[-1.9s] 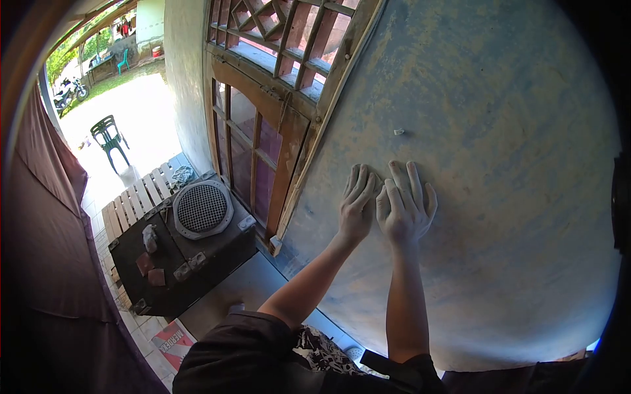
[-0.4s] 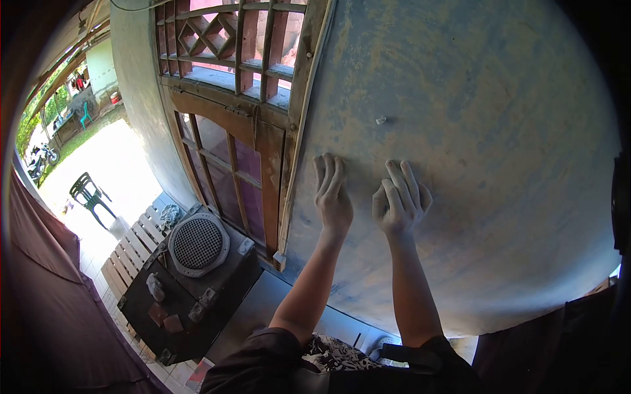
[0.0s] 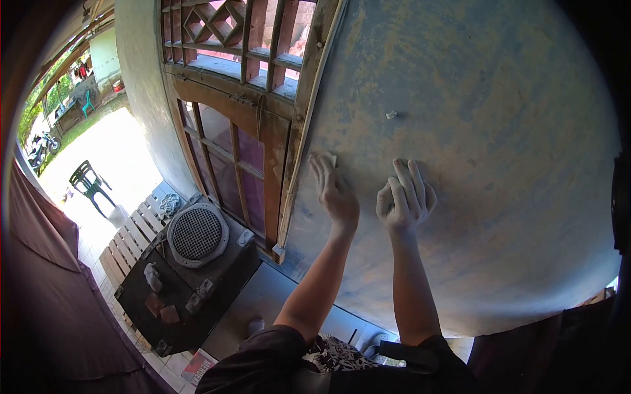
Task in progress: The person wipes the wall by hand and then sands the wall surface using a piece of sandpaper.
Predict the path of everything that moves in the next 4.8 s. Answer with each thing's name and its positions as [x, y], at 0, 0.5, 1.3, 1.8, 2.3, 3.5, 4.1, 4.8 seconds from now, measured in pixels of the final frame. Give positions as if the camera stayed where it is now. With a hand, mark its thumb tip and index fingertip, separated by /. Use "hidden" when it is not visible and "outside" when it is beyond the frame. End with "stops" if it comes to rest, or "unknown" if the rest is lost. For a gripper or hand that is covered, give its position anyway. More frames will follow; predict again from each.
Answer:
round sandpaper disc: [326, 162] [329, 165] [323, 182] [334, 173] [346, 169] [336, 164] [333, 170] [372, 154]
left hand: [335, 171]/[321, 154] [336, 177]/[326, 158] [333, 192]/[328, 173] [334, 184]/[331, 164] [344, 182]/[344, 160] [344, 173]/[335, 154] [340, 179]/[330, 162] [361, 168]/[366, 146]
right hand: [394, 183]/[391, 183] [389, 186]/[394, 176] [406, 191]/[428, 178] [406, 193]/[426, 180] [405, 194]/[426, 181] [402, 202]/[419, 188] [433, 184]/[464, 167] [433, 185]/[461, 170]

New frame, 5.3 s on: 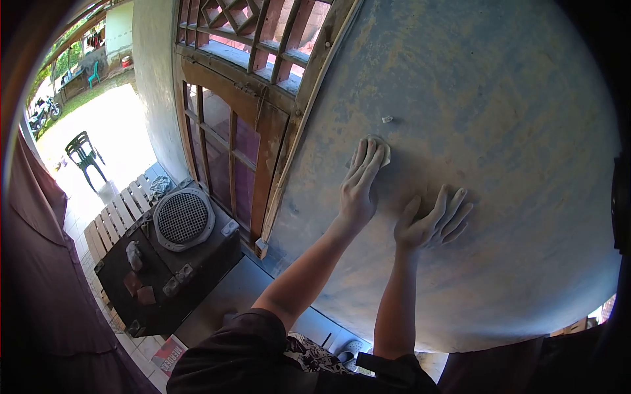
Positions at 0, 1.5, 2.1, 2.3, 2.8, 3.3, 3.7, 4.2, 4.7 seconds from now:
round sandpaper disc: [378, 152] [307, 185] [331, 184] [327, 185] [326, 163] [319, 187] [300, 207] [302, 200] [318, 188]
left hand: [361, 170]/[372, 144] [315, 197]/[310, 179] [332, 199]/[330, 178] [328, 197]/[326, 176] [327, 179]/[321, 160] [325, 201]/[318, 180] [305, 219]/[298, 202] [295, 213]/[296, 192] [312, 204]/[310, 181]

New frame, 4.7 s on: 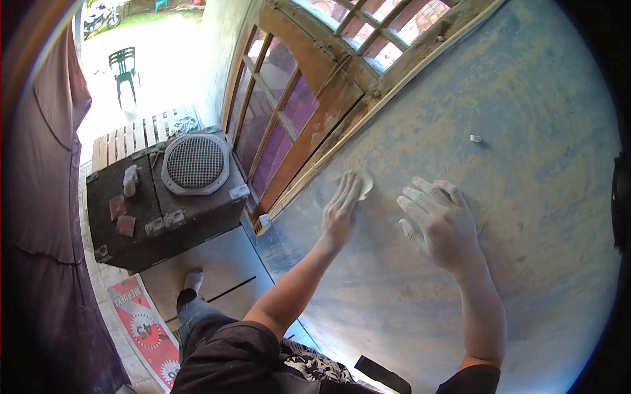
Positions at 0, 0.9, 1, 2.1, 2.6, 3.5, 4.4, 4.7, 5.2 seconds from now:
round sandpaper disc: [360, 184] [348, 182] [396, 179] [449, 132] [462, 163] [513, 204] [530, 150] [474, 80] [560, 105]
left hand: [345, 199]/[355, 173] [342, 198]/[345, 175] [375, 197]/[385, 174] [431, 154]/[450, 124] [452, 189]/[460, 159] [501, 192]/[522, 189] [511, 146]/[534, 136] [455, 99]/[472, 75] [543, 119]/[563, 103]
right hand: [407, 221]/[404, 199] [407, 224]/[405, 203] [410, 224]/[407, 204] [460, 203]/[495, 190] [484, 220]/[506, 212] [493, 243]/[507, 237] [502, 252]/[511, 248] [499, 247]/[510, 248] [548, 236]/[575, 222]

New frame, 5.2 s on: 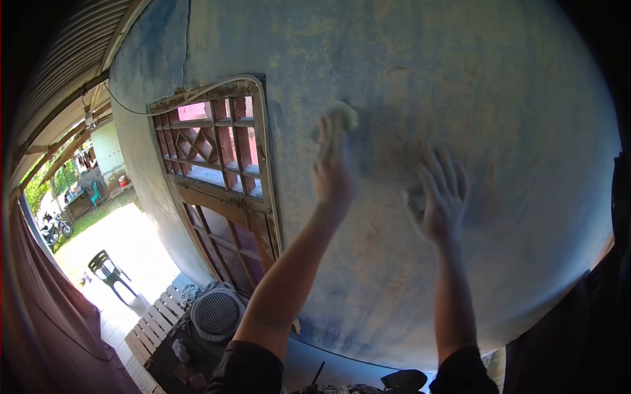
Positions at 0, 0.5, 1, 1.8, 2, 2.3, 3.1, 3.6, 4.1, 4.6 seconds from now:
round sandpaper disc: [338, 118] [349, 92] [369, 102] [342, 99] [353, 76] [336, 85] [404, 136] [398, 120] [395, 105] [406, 123]
left hand: [337, 142]/[338, 115] [338, 122]/[349, 91] [345, 117]/[365, 94] [335, 110]/[358, 99] [334, 95]/[348, 71] [309, 93]/[337, 78] [376, 131]/[401, 122] [361, 117]/[390, 104] [367, 114]/[390, 93] [376, 125]/[394, 107]
right hand: [411, 189]/[418, 161] [432, 143]/[429, 113] [430, 147]/[431, 122] [434, 154]/[434, 133] [434, 153]/[436, 132] [435, 153]/[437, 132] [434, 153]/[436, 133] [438, 155]/[440, 134] [440, 159]/[442, 139] [440, 158]/[442, 139]

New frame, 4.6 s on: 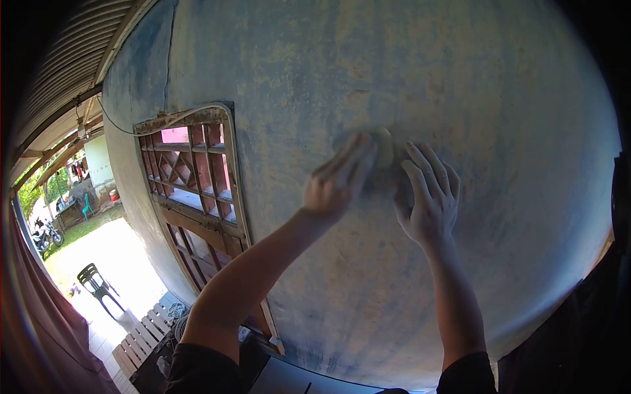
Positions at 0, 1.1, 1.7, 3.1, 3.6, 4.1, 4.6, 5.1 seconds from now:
round sandpaper disc: [370, 148] [373, 169] [378, 170] [422, 131] [396, 120] hidden hidden hidden
left hand: [339, 151]/[356, 133] [355, 169]/[376, 157] [357, 174]/[376, 169] [350, 163]/[355, 131] [333, 180]/[335, 146] [327, 187]/[329, 155] [318, 180]/[312, 147] [317, 183]/[311, 151]
right hand: [406, 184]/[406, 164] [406, 191]/[413, 159] [406, 190]/[412, 165] [411, 140]/[406, 112] [377, 153]/[357, 126] [381, 122]/[358, 94] [391, 99]/[370, 76] [394, 122]/[374, 95]

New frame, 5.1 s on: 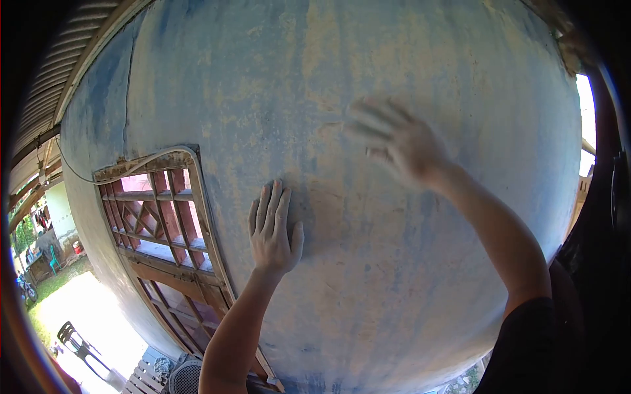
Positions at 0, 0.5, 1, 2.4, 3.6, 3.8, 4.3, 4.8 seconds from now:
round sandpaper disc: hidden hidden [331, 147] hidden [345, 48] [280, 121] [287, 81] hidden
left hand: [295, 220]/[285, 189] [294, 223]/[289, 192] [296, 222]/[290, 191] [257, 193]/[252, 159] [257, 204]/[252, 177] [253, 204]/[248, 176] [227, 124]/[217, 87] [223, 125]/[210, 88]
right hand: [365, 150]/[343, 126] [349, 248]/[327, 227] [310, 187]/[294, 158] [350, 155]/[347, 123] [321, 65]/[315, 36] [266, 144]/[249, 122] [266, 117]/[249, 90] unknown

